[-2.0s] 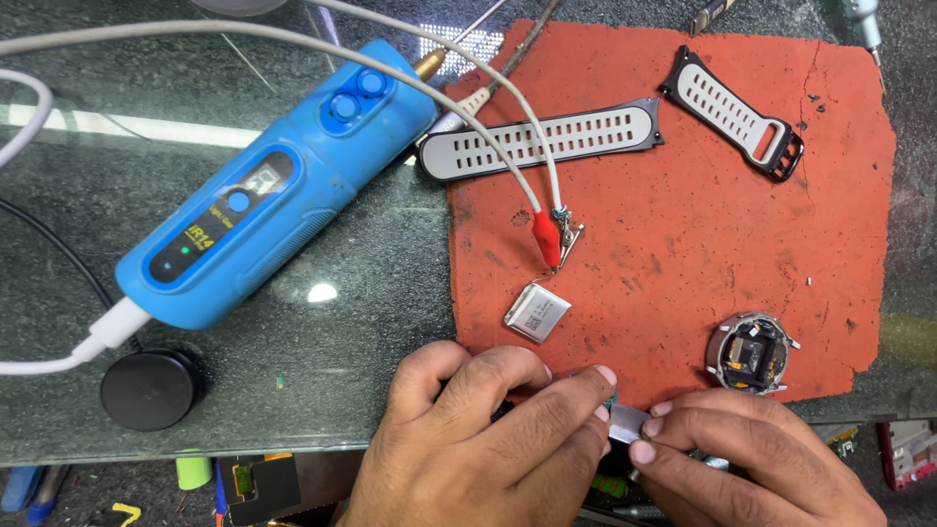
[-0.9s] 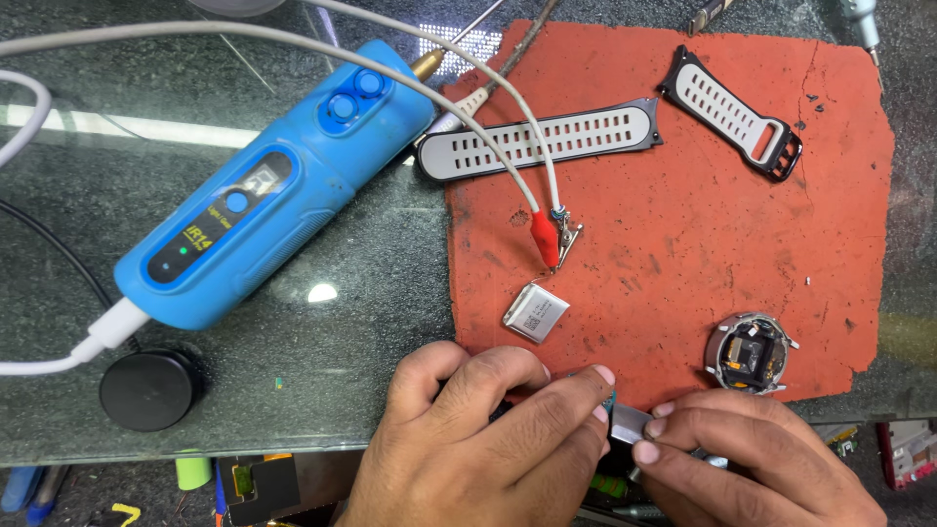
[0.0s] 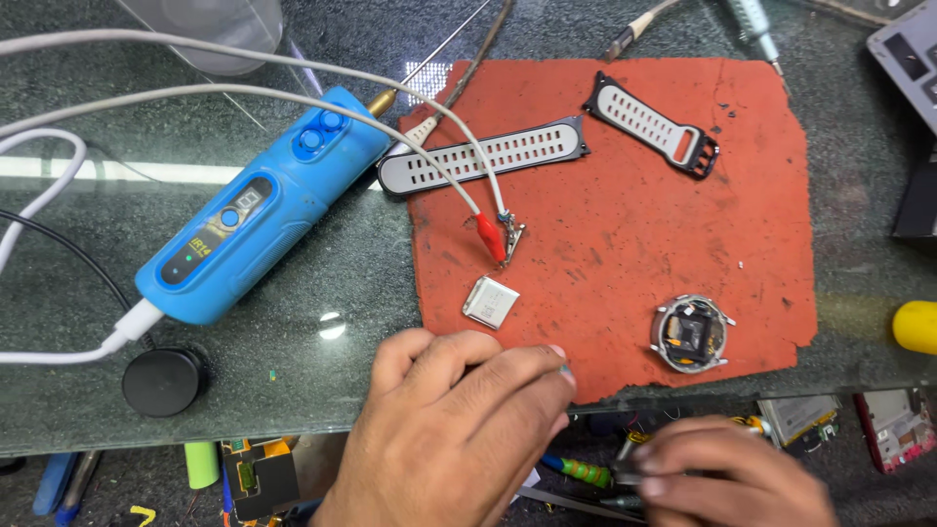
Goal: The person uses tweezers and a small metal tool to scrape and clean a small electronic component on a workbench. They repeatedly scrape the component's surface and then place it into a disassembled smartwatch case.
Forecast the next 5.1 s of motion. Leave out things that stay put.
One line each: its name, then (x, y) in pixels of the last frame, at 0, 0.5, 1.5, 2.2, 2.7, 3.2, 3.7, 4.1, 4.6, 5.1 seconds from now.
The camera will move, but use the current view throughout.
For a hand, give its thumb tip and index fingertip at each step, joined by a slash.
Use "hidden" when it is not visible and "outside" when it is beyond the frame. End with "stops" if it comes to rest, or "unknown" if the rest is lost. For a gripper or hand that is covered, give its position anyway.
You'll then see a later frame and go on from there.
small round circuit board: (565, 395) (576, 413) (572, 418) (563, 418) (572, 416) (569, 397) (561, 395) (557, 401) (563, 403) (579, 408)
flat metal scraper blade: (627, 476) (627, 446) (594, 455) stops
blue and green toothbrush: (580, 470) (580, 470) (643, 472) (609, 451) (681, 489) (585, 471) (590, 426) (568, 423) (592, 476) (566, 465)
left hand: (550, 428)/(559, 388) (562, 454)/(592, 377) (582, 465)/(583, 374) (577, 459)/(578, 368) (576, 467)/(588, 366) (557, 444)/(579, 351) (558, 448)/(570, 339) (549, 445)/(563, 336) (557, 449)/(568, 360) (584, 466)/(582, 425)
right hand: (641, 497)/(653, 481) (651, 476)/(648, 452) (625, 471)/(637, 424) (613, 463)/(606, 416) (670, 494)/(683, 458) (601, 486)/(584, 450) (616, 464)/(608, 427) (593, 467)/(574, 417) (611, 499)/(604, 471) (575, 478)/(570, 451)

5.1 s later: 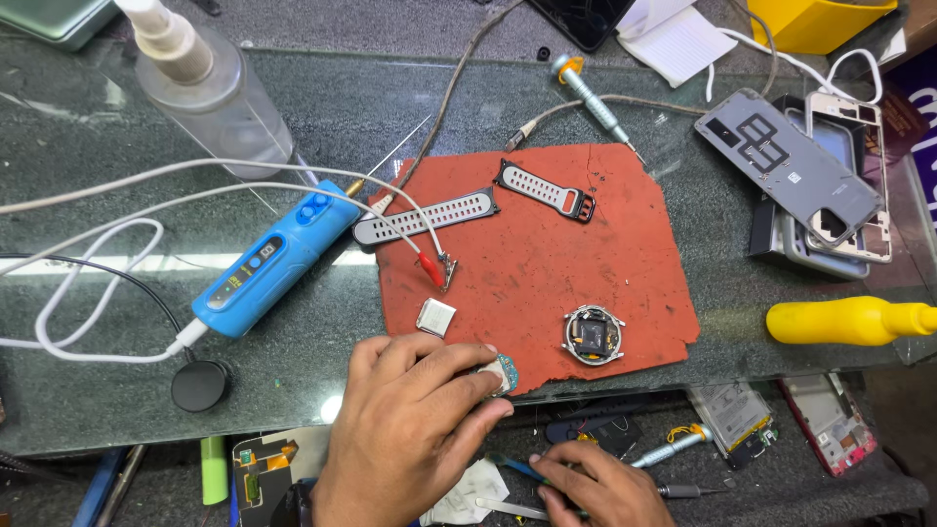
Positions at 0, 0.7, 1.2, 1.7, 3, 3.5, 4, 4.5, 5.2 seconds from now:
small round circuit board: (499, 375) (499, 375) (504, 372) (489, 363) stops
blue and green toothbrush: (533, 474) (528, 497) (539, 481) stops
round open smartwatch case: (591, 335) (591, 335) (591, 335) (545, 360) stops
left hand: (503, 414)/(496, 379) (502, 416)/(498, 376) (504, 405)/(503, 372) (538, 404)/(519, 339) (535, 374)/(517, 340) (537, 375)/(516, 343) (536, 374)/(519, 341) (534, 385)/(520, 345) (531, 393)/(513, 321)
right hand: (547, 493)/(538, 464) (555, 495)/(557, 471) (613, 384)/(682, 313) (564, 388)/(599, 303) (557, 390)/(578, 370) (559, 382)/(600, 381) (554, 390)/(569, 360) (598, 356)/(644, 372) (613, 367)/(635, 349)

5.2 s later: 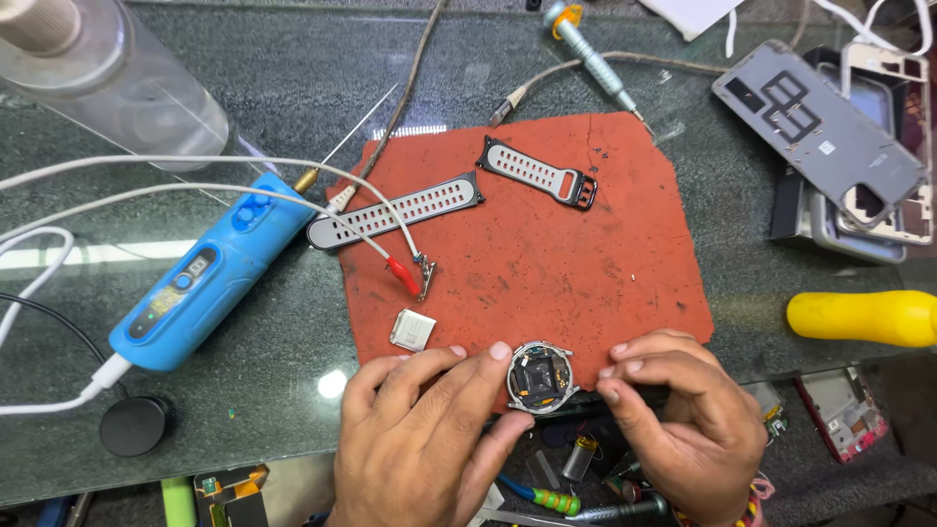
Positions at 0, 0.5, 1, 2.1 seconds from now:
left hand: (520, 421)/(497, 346) (511, 433)/(481, 346) (462, 431)/(363, 370) (419, 414)/(370, 364)
right hand: (613, 382)/(638, 365) (666, 396)/(677, 375) outside/(556, 515) (542, 455)/(556, 457)

